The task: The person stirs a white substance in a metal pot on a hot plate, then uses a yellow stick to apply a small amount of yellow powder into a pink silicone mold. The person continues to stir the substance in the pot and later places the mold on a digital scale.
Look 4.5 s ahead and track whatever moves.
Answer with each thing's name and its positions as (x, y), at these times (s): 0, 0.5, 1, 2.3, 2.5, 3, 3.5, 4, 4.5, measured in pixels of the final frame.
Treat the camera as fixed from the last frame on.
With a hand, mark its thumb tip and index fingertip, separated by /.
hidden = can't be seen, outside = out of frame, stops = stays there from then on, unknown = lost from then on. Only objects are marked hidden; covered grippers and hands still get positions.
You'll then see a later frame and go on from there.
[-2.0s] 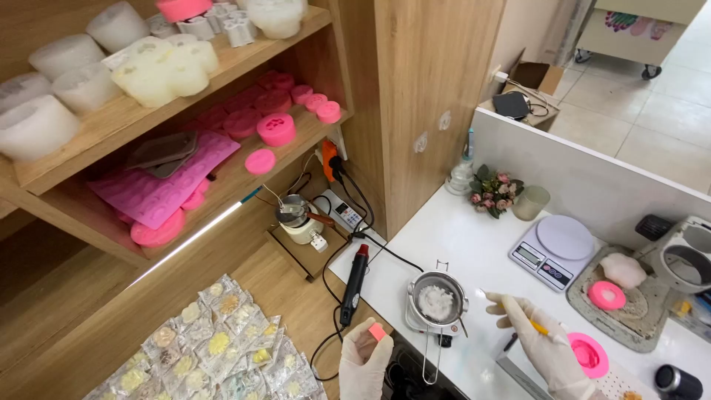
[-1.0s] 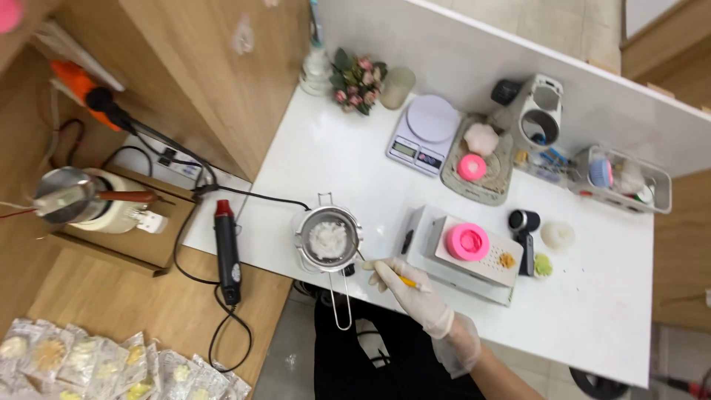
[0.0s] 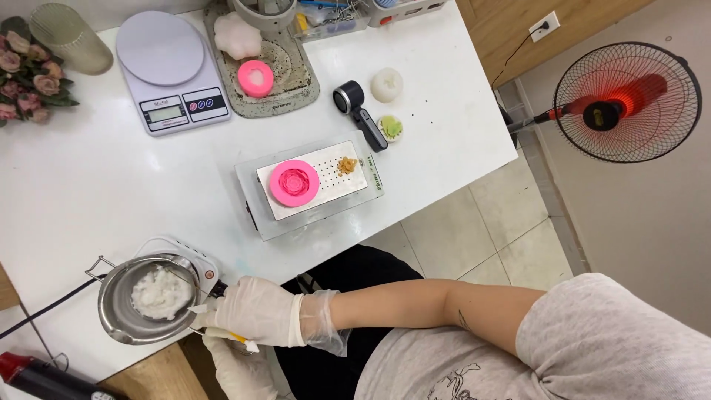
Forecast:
yellow sculpting tool: (231, 334) (223, 320) (239, 310) (321, 124) (323, 122) (320, 130) (315, 128) (324, 123) (330, 128)
left hand: (205, 339)/(222, 313) (210, 330)/(229, 303) (208, 336)/(236, 309) outside/(225, 378) outside/(230, 375) outside/(234, 374) (211, 399)/(235, 370) (212, 399)/(236, 370) (214, 393)/(237, 366)
right hand: (225, 328)/(199, 316) (212, 331)/(197, 320) (220, 325)/(215, 314) (310, 129)/(315, 145) (312, 127)/(316, 141) (309, 135)/(315, 149) (305, 136)/(311, 145) (315, 129)/(323, 144) (319, 130)/(324, 142)

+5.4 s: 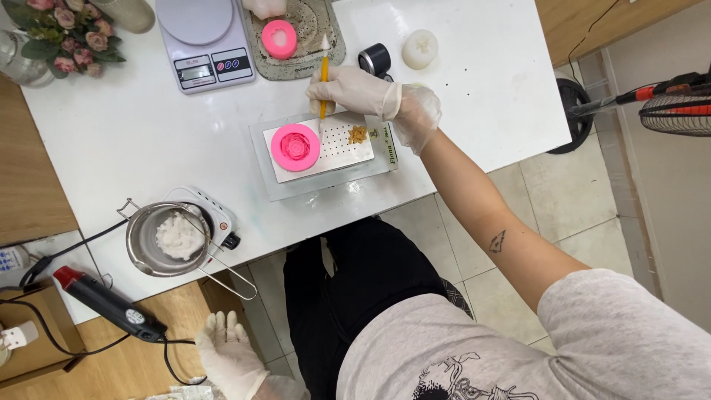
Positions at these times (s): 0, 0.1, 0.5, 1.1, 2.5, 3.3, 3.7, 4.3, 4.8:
yellow sculpting tool: (323, 86) (323, 87) (312, 87) (303, 90) (325, 93) (319, 91) (319, 99) (319, 98) (324, 96)
left hand: (197, 334)/(211, 318) (196, 333)/(211, 316) (204, 317)/(216, 307) (198, 294)/(203, 295) (311, 160)/(261, 120) (310, 160)/(261, 122) (313, 163)/(262, 125) (311, 165)/(258, 127) (315, 169)/(261, 130)
right hand: (312, 90)/(317, 104) (310, 92)/(315, 106) (298, 91)/(303, 107) (293, 99)/(305, 114) (312, 101)/(322, 116) (306, 98)/(315, 113) (306, 102)/(317, 116) (309, 105)/(317, 116) (313, 102)/(325, 114)

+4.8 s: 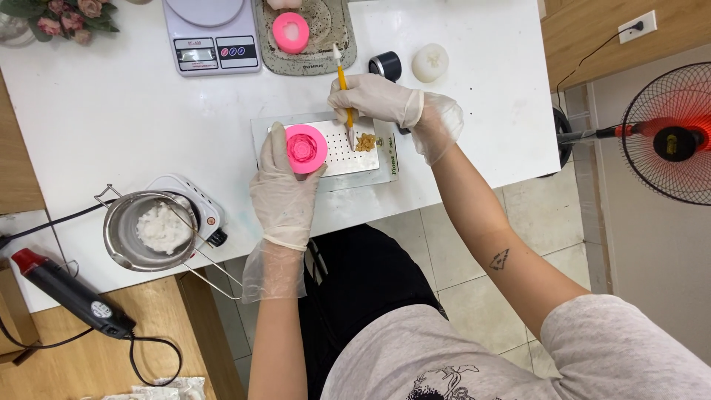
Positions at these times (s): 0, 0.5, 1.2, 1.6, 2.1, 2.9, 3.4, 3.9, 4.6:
yellow sculpting tool: (344, 97) (418, 108) (417, 151) (411, 165) (308, 213) (295, 202) (287, 214) (225, 242) (215, 264)
left hand: (326, 170)/(276, 124) (326, 171)/(272, 128) (310, 211)/(257, 190) (301, 281)/(261, 265) unknown
right hand: (333, 101)/(342, 115) (412, 96)/(395, 102) (408, 137)/(398, 131) (402, 145)/(387, 138) (278, 199)/(267, 196) (273, 193)/(259, 198) (261, 204)/(250, 212) (200, 242)/(200, 245) (193, 264)/(173, 246)

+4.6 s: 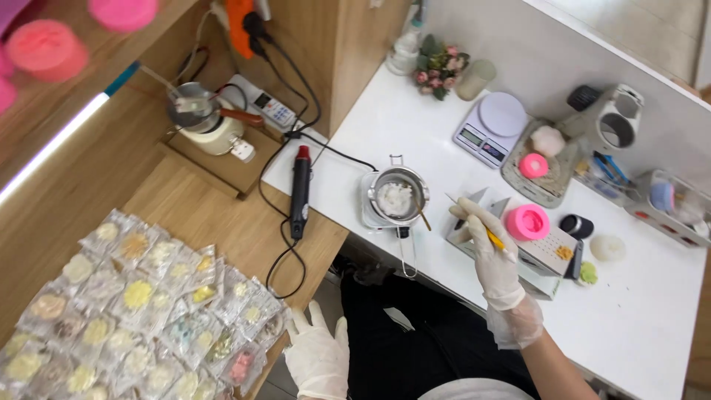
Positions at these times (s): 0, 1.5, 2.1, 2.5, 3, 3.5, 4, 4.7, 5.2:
yellow sculpting tool: (484, 230) (649, 221) (475, 242) (462, 224) (459, 223) (437, 224) (437, 175) (451, 191) (419, 188)
thin metal stirring spoon: (422, 216) (422, 216) (422, 216) (422, 216) (422, 216) (420, 219) (413, 187) (417, 199) (396, 193)
left hand: (345, 320)/(310, 302) (381, 325)/(350, 310) (394, 267)/(386, 264) (386, 254)/(391, 257) (402, 241)/(402, 240) (389, 237)/(413, 244) (397, 241)/(415, 243) stops
right hand: (475, 220)/(465, 206) (632, 206)/(606, 199) (457, 241)/(459, 241) (444, 228)/(443, 208) (441, 233)/(438, 210) (419, 231)/(422, 227) (422, 183)/(421, 183) (431, 192)/(429, 197) (414, 202)/(404, 190)

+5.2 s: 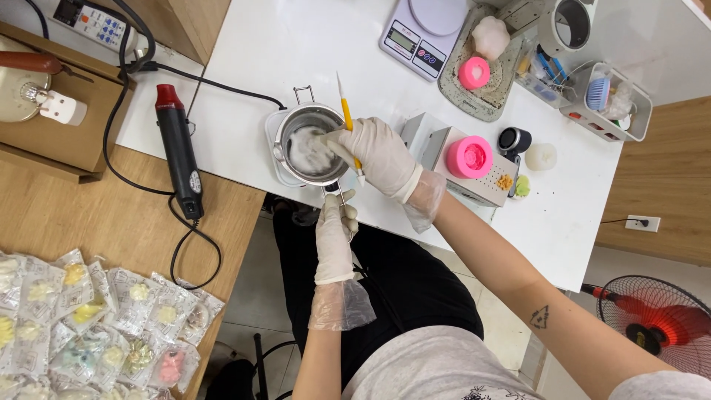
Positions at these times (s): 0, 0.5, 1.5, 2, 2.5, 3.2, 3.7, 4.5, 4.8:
yellow sculpting tool: (350, 131) (351, 137) (351, 123) (339, 117) (347, 114) (341, 125) (343, 105) (341, 123) (346, 98)
thin metal stirring spoon: (320, 141) (321, 162) (331, 152) (308, 140) (331, 141) (330, 152) (322, 120) (332, 149) (322, 110)
right hand: (345, 152)/(330, 137) (331, 149)/(328, 151) (330, 127)/(337, 133) (319, 124)/(321, 130) (327, 120)/(336, 126) (326, 131)/(334, 134) (326, 116)/(328, 112) (324, 131)/(334, 139) (326, 109)/(325, 112)

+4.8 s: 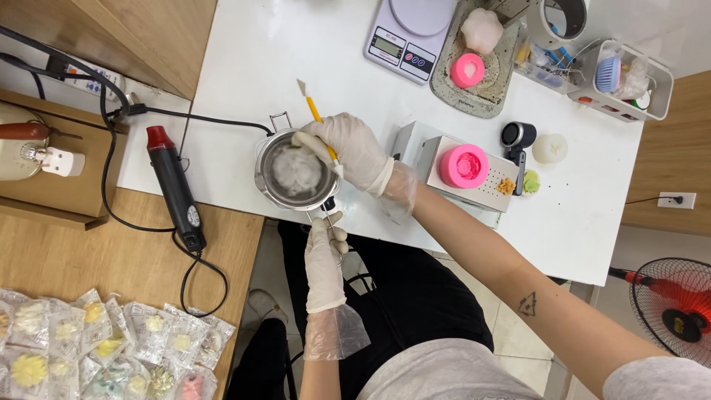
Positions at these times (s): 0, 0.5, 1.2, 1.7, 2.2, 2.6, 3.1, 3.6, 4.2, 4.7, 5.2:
yellow sculpting tool: (320, 128) (317, 137) (320, 133) (320, 145) (327, 175) (344, 164) (314, 179) (330, 196) (355, 182) (369, 186) (373, 196)
metal pot with wire handle: (295, 170) (296, 162) (301, 165) (302, 166) (307, 171) (308, 176) (298, 174) (300, 177) (314, 181) stops
thin metal stirring spoon: (297, 142) (294, 142) (291, 146) (296, 154) hidden hidden hidden hidden hidden (350, 189) (343, 197)
left hand: (316, 220)/(341, 215) (317, 219)/(342, 216) (315, 220)/(339, 217) (314, 219)/(337, 216) (314, 216)/(334, 217) (309, 217)/(331, 213) (308, 208)/(326, 206) (307, 203)/(329, 201) (311, 213)/(329, 209) (299, 223)/(308, 218) (285, 250)/(289, 237)
right hand: (299, 143)/(300, 144) (297, 155)/(293, 157) (299, 150)/(309, 149) (306, 166)/(300, 157) (313, 192)/(312, 189) (332, 177)/(343, 178) (292, 194)/(290, 184) (314, 205)/(314, 199) (341, 193)/(339, 184) (362, 208)/(366, 208) (354, 205)/(346, 194)

